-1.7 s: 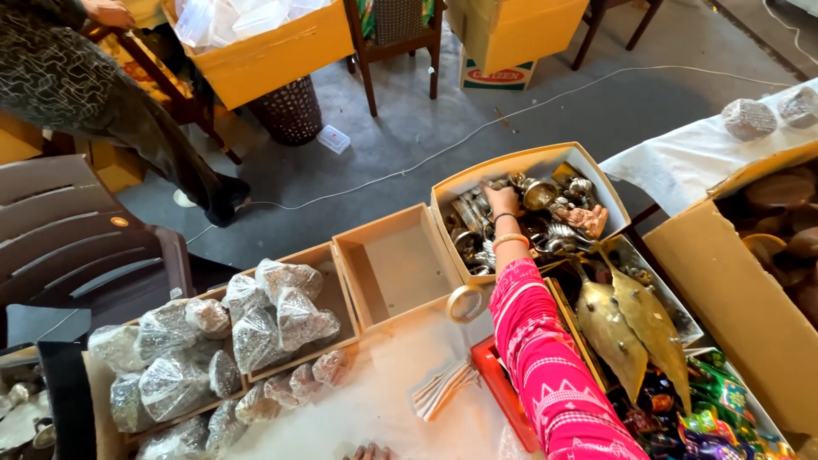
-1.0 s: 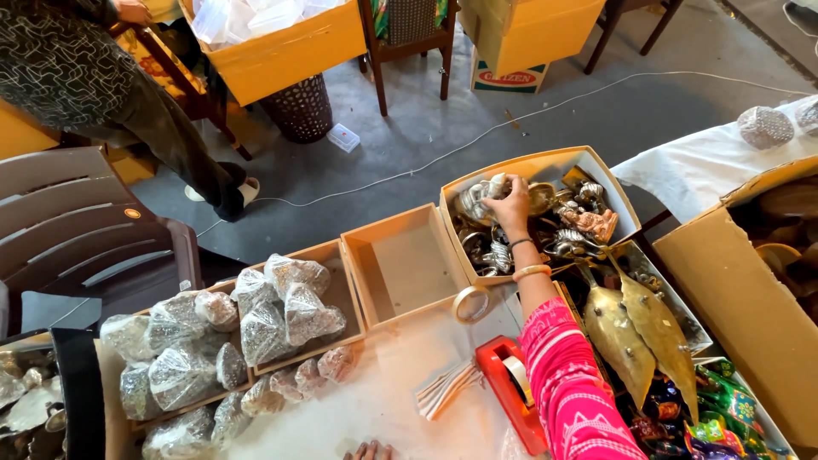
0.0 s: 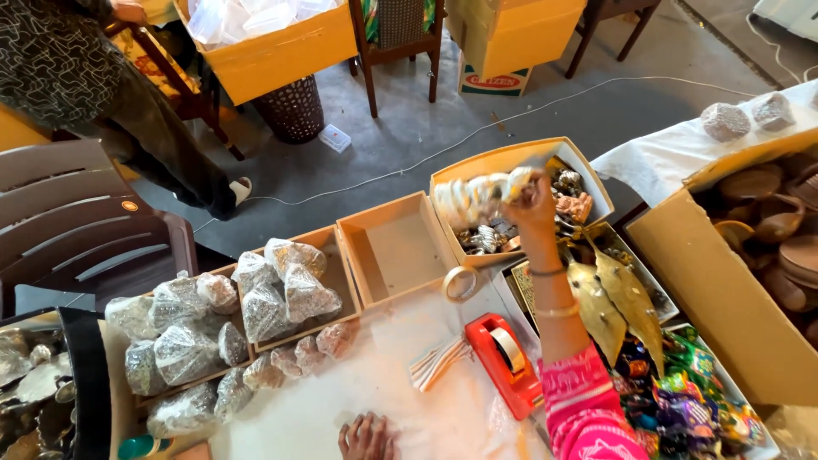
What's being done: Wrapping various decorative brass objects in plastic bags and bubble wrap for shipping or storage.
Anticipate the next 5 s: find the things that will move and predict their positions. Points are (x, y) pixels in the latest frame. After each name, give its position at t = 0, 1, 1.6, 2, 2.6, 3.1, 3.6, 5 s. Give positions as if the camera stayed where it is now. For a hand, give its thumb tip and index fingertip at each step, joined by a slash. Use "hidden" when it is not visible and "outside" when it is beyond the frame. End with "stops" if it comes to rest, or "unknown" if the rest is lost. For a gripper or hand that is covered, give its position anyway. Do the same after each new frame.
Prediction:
silver and gold metal figurine: (483, 194) (387, 444) (400, 434) (388, 432) (372, 423) (380, 428) (392, 441) (385, 437)
small striped cloth: (438, 363) (438, 363) (438, 363) (435, 361) (368, 423) (381, 424) (414, 398) (401, 427)
left hand: (391, 436)/(382, 415) (397, 459)/(382, 429) (392, 453)/(379, 425) (375, 439)/(370, 412) (366, 430)/(366, 405) (380, 436)/(373, 410) (380, 447)/(376, 422) (380, 441)/(369, 417)
right hand: (493, 207)/(518, 179) (398, 452)/(402, 425) (466, 418)/(470, 403) (427, 370)/(431, 356) (371, 449)/(357, 422) (386, 449)/(381, 436) (423, 407)/(417, 405) (415, 446)/(410, 432)

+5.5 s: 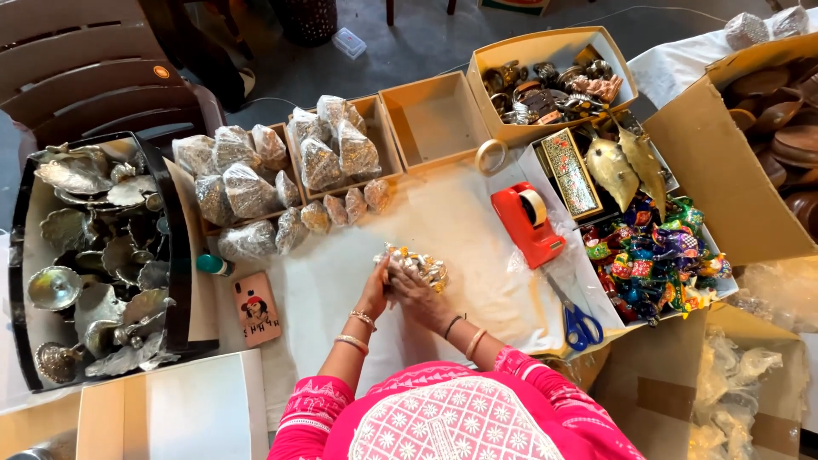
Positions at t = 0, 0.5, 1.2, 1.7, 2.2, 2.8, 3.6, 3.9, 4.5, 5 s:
silver and gold metal figurine: (417, 271) (423, 272) (428, 274) (421, 261) (415, 261) (419, 258) (425, 262) (430, 264) stops
small striped cloth: (403, 262) (410, 266) (470, 279) (439, 254) (443, 254) (443, 260) (475, 254) (455, 260) (416, 247) (453, 263)
left hand: (384, 263)/(389, 270) (396, 257)/(395, 260) (418, 256)/(415, 259) (413, 247)/(410, 242) (416, 251)/(412, 244) (411, 245)/(406, 240) (420, 254)/(414, 247) (427, 268)/(424, 252) (429, 269)/(422, 244) (431, 266)/(421, 245)
right hand: (402, 294)/(387, 282) (398, 292)/(392, 286) (467, 303)/(458, 293) (434, 278)/(424, 256) (451, 269)/(449, 254) (446, 279)/(440, 260) (476, 263)/(470, 253) (465, 261)/(461, 252) (423, 249)/(418, 257) (458, 268)/(457, 271)

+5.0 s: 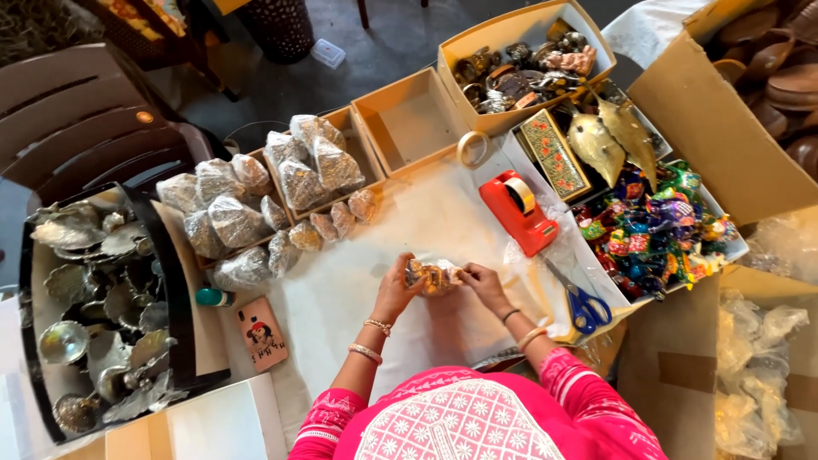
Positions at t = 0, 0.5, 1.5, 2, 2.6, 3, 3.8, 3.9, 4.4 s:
silver and gold metal figurine: (429, 276) (425, 272) (413, 250) stops
small striped cloth: (450, 271) (477, 275) (496, 255) stops
small clear plastic bag: (514, 253) (514, 253) (514, 253) (559, 225) (544, 235) (478, 256) (445, 256) (442, 254) (430, 292)
left hand: (426, 278)/(413, 258) (416, 263)/(401, 250) (437, 316)/(438, 304) (447, 326)/(451, 324) (451, 312)/(448, 301) (463, 268)/(462, 253) (431, 285)/(423, 275) (420, 283)/(416, 278) (389, 294)/(394, 301)
right hand: (457, 273)/(457, 276) (477, 282)/(480, 274) (529, 289)/(530, 279) (565, 234)/(564, 222) (574, 219)/(573, 215) (497, 233)/(497, 228) (460, 236)/(463, 225) (462, 236)/(462, 219) (461, 270)/(461, 259)

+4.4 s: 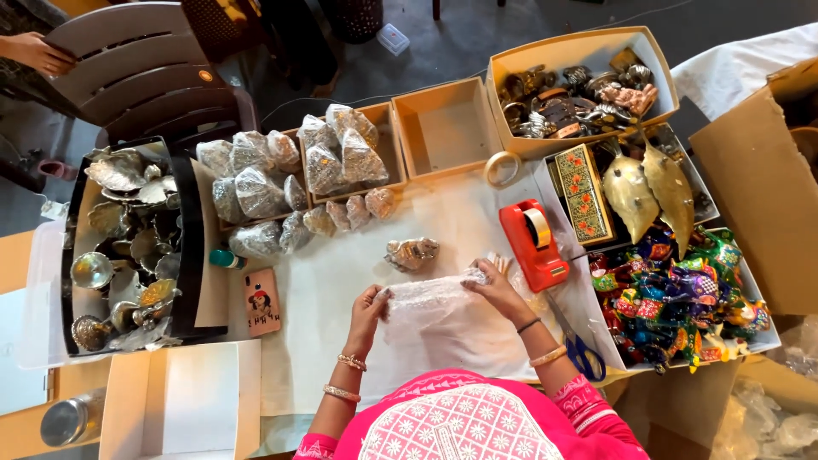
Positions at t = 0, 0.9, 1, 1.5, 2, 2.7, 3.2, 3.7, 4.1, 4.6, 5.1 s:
small clear plastic bag: (428, 298) (422, 290) (419, 288) (405, 303) (400, 304) (398, 304) (410, 308) (431, 293) (478, 307) (523, 336) (700, 425)
left hand: (387, 292)/(391, 299) (406, 307)/(408, 308) (407, 305)/(408, 299) (399, 304)/(399, 296) (392, 298)/(390, 296) (385, 296)/(389, 283) (396, 297)/(398, 291) (421, 291)/(417, 292) (452, 310)/(454, 301) (499, 333)/(509, 325) (480, 320)/(487, 316)
right hand: (463, 284)/(466, 273) (436, 293)/(432, 269) (432, 292)/(427, 267) (417, 292)/(405, 281) (425, 269)/(423, 263) (413, 295)/(413, 295) (425, 273)/(421, 282) (443, 263)/(442, 273) (502, 275)/(495, 278) (516, 339)/(526, 323) (703, 432)/(708, 426)

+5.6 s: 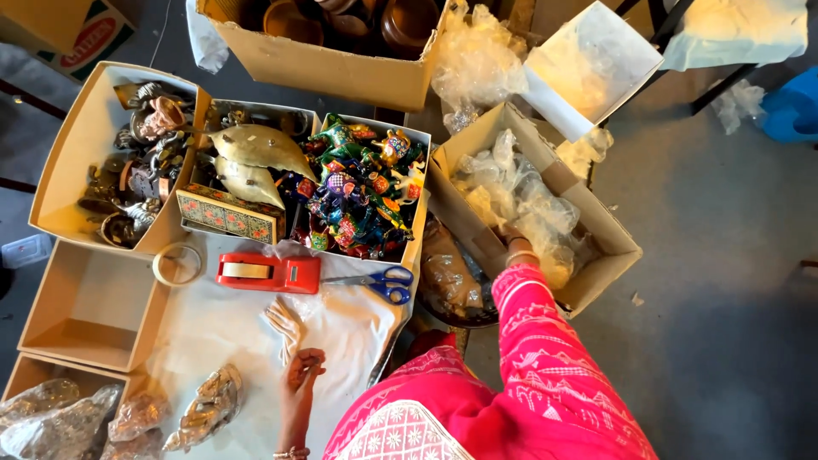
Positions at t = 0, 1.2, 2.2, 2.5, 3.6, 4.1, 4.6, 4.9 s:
large clear plastic bag: hidden hidden hidden hidden hidden (490, 195) (514, 219) (548, 218)
left hand: (317, 364)/(319, 355) (289, 365)/(292, 356) (294, 362)/(298, 355) (296, 358)/(300, 350) (311, 357)/(315, 349) (307, 357)/(312, 351) (312, 355)/(316, 348) (338, 331)/(339, 324)
right hand: (495, 220)/(493, 216) (589, 217)/(594, 219) (538, 233)/(548, 211) (555, 229)/(572, 215) (555, 254)/(556, 249) (493, 231)/(496, 213) (543, 226)/(544, 216) (577, 229)/(576, 223)

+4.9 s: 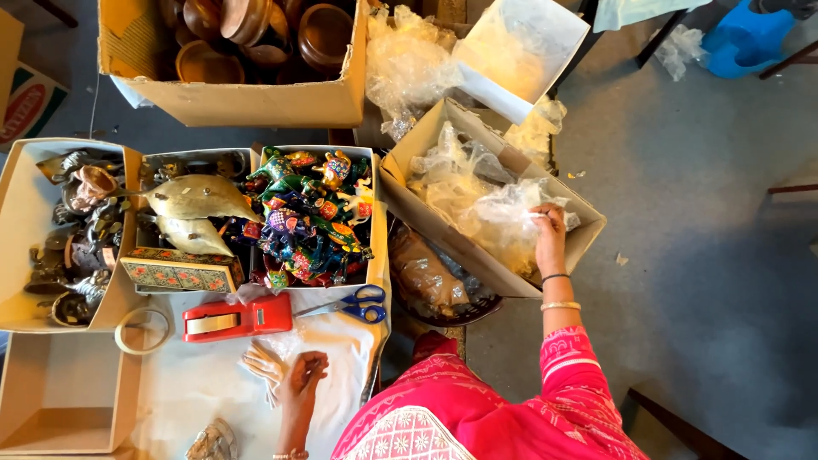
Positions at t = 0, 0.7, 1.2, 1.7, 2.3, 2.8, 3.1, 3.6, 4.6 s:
large clear plastic bag: (507, 212) (469, 197) (454, 190) (489, 196) (415, 290) (349, 327) (332, 358) (320, 397) (336, 381)
left hand: (322, 364)/(322, 357) (363, 337)/(364, 329) (333, 353)/(335, 347) (327, 365)/(328, 357) (387, 301)/(381, 272) (291, 354)/(279, 348) (278, 440)/(233, 436) outside (288, 443)/(273, 432)
right hand: (536, 218)/(535, 212) (508, 246)/(504, 240) (468, 214)/(455, 190) (513, 195)/(514, 189) (428, 273)/(417, 258) (358, 301)/(346, 290) (320, 344)/(311, 339) (274, 390)/(275, 380) (302, 372)/(307, 361)

